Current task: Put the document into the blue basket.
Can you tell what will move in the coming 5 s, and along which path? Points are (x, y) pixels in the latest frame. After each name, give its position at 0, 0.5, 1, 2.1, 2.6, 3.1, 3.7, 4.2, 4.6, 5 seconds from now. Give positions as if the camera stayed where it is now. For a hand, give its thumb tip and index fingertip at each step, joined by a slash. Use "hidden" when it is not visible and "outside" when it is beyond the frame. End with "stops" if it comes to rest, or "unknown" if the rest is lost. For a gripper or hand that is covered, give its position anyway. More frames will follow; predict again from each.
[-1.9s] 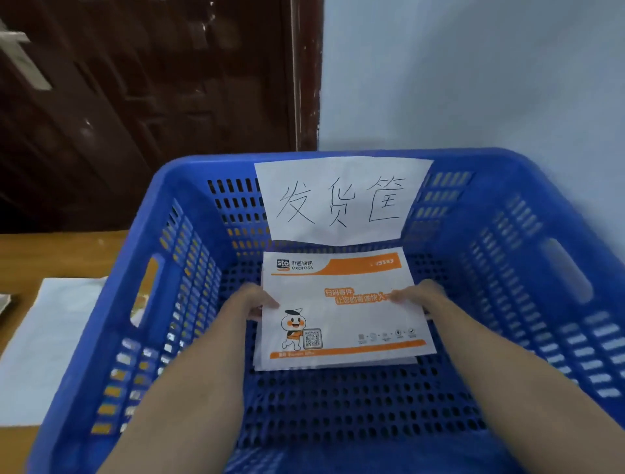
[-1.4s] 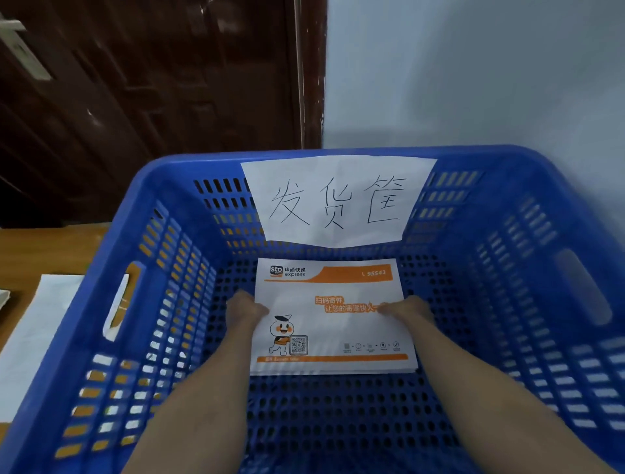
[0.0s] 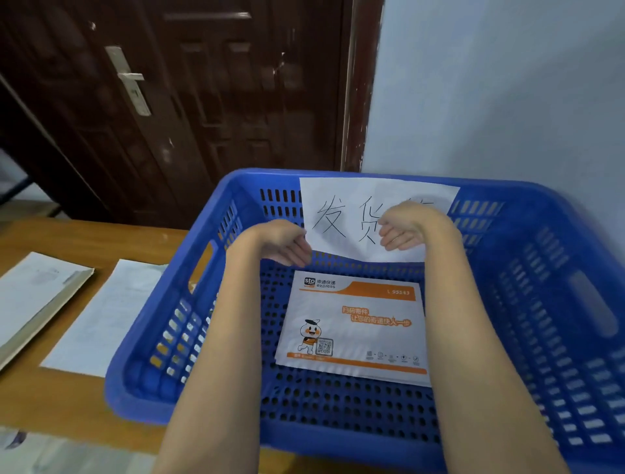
white express envelope with red tear strip: (29, 301) (29, 301) (29, 301) (29, 301) (29, 301) (13, 320) (17, 301) (19, 290) (2, 287) outside
left hand: (303, 234)/(309, 257) (12, 191)/(65, 189) outside outside outside outside (19, 294)/(25, 266) (5, 272)/(22, 251) outside/(8, 246) outside/(6, 262)
right hand: (378, 222)/(379, 239) (176, 182)/(193, 206) outside (29, 253)/(32, 258) (17, 303)/(53, 311) (39, 313)/(39, 315) (36, 285)/(36, 285) (44, 279)/(56, 278) (15, 272)/(14, 255) unknown

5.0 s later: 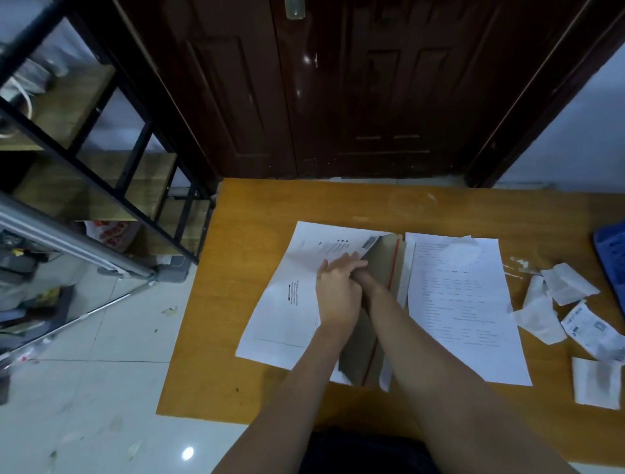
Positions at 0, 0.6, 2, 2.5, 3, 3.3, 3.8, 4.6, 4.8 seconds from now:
white express envelope with red tear strip: (317, 301) (321, 289) (339, 284) (361, 286) (368, 291) (368, 289) (354, 291) (332, 294) (330, 296)
printed paper document: (463, 306) (463, 306) (463, 306) (463, 306) (463, 306) (463, 306) (464, 308) (442, 299) (454, 302)
white backing paper scrap: (462, 254) (462, 254) (462, 254) (464, 253) (565, 288) (578, 295) stops
left hand: (343, 276)/(363, 257) (343, 269)/(360, 247) (351, 264)/(367, 260) (381, 267)/(394, 264) (393, 272)/(405, 270) (389, 269)/(402, 267) (378, 274)/(390, 272) (363, 283)/(364, 255) (361, 285)/(362, 258)

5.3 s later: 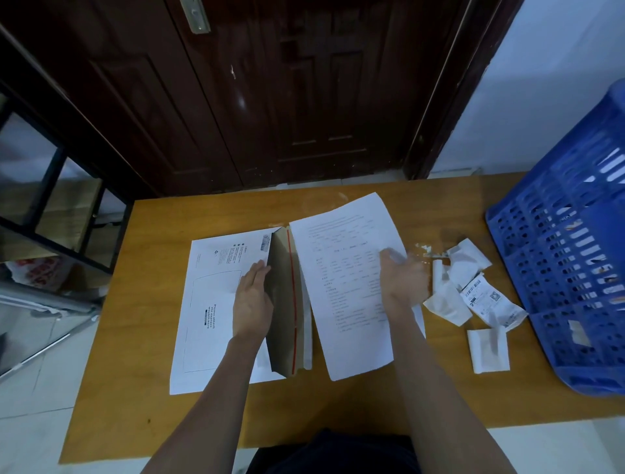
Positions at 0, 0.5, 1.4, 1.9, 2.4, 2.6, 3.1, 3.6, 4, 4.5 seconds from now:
white express envelope with red tear strip: (242, 307) (249, 304) (257, 296) (260, 292) (263, 290) (270, 289) (272, 287) (276, 287) (293, 293) (318, 313)
printed paper document: (353, 286) (346, 290) (323, 282) (305, 281) (299, 281) (300, 282) (301, 281) (303, 281) hidden hidden
left hand: (266, 290)/(265, 262) (276, 281)/(272, 253) (283, 269)/(279, 245) (279, 264)/(277, 242) (283, 263)/(278, 240) (283, 263)/(280, 240) (277, 262)/(281, 237) (280, 261)/(282, 234) (305, 259)/(304, 244) (296, 289)/(293, 258)
right hand: (391, 248)/(406, 253) (374, 243)/(375, 241) (341, 266)/(351, 263) (336, 278)/(340, 273) (327, 280)/(334, 277) (320, 284)/(324, 281) (310, 282)/(313, 280) (305, 255)/(323, 260) (342, 257)/(334, 237) (327, 247)/(309, 236)

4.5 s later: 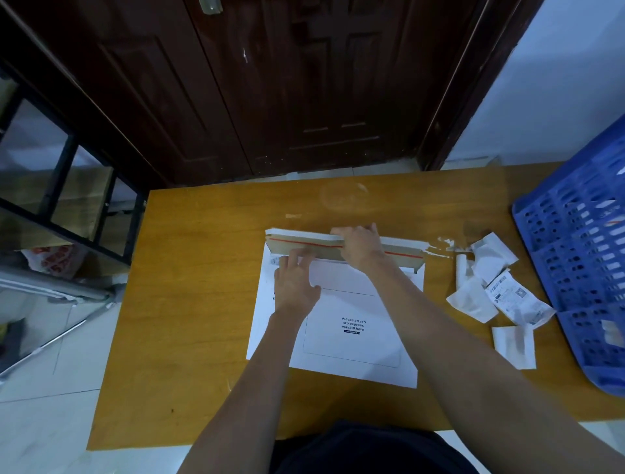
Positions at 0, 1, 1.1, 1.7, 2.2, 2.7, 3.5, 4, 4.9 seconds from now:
left hand: (317, 283)/(314, 251) (320, 290)/(305, 258) (320, 290)/(304, 259) (322, 291)/(306, 271) (317, 292)/(299, 267) (315, 290)/(292, 264) (305, 282)/(290, 272) (306, 281)/(288, 272) (292, 284)/(276, 265)
right hand: (349, 241)/(329, 229) (346, 293)/(360, 263) (347, 292)/(357, 264) (349, 278)/(356, 271) (360, 274)/(369, 267) (362, 273)/(373, 271) (360, 276)/(376, 272) (362, 277)/(375, 276) (371, 269)/(367, 248)

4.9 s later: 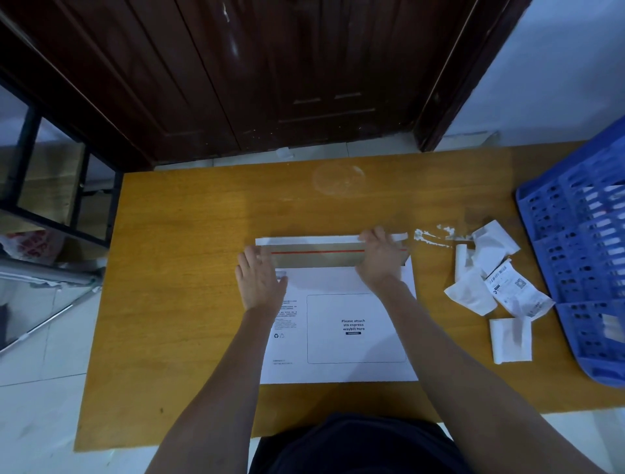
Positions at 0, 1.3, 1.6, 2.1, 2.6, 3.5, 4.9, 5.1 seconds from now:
white express envelope with red tear strip: (336, 311) (342, 317) (340, 316) (337, 315) (329, 316) (331, 318) (318, 319) (317, 319)
left hand: (283, 277)/(266, 257) (286, 305)/(266, 274) (284, 307)/(266, 273) (350, 274)/(354, 243) (386, 297)/(386, 262) (384, 295)/(384, 264) (363, 293)/(369, 262) (370, 298)/(370, 267)
right hand: (367, 260)/(363, 238) (283, 303)/(279, 268) (282, 306)/(277, 271) (403, 276)/(398, 247) (388, 296)/(396, 262) (385, 295)/(393, 265) (377, 284)/(376, 261) (374, 291)/(373, 268)

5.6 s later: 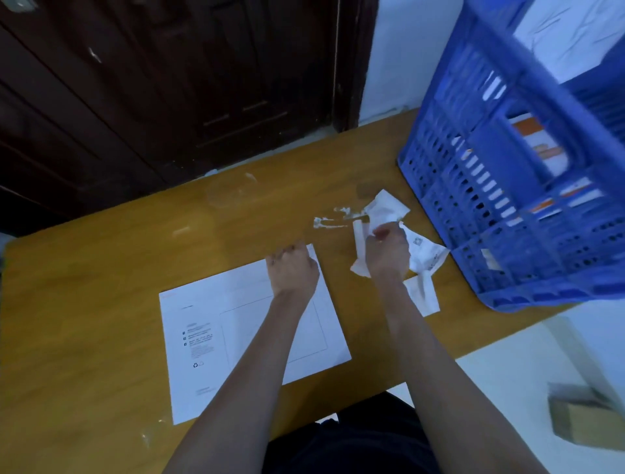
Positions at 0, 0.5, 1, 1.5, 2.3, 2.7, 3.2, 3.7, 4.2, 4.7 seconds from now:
printed express label: (422, 250) (426, 232) (363, 217) (333, 218) (304, 233) (295, 233) (308, 237) (305, 239) (307, 246) (300, 253)
left hand: (304, 255)/(301, 251) (359, 232)/(363, 231) (333, 229)/(335, 226) (310, 236)/(308, 232) (309, 235)/(305, 236) (306, 241)/(309, 240) (302, 243)/(309, 244) (300, 230)/(302, 241) (298, 240)/(300, 248) (276, 221)/(291, 238)
right hand: (375, 239)/(375, 231) (396, 232)/(400, 236) (330, 238)/(334, 232) (312, 240)/(313, 233) (304, 244)/(306, 238) (312, 243)/(304, 239) (320, 238)/(307, 245) (305, 237)/(302, 237) (307, 226)/(302, 240) (294, 232)/(294, 237)

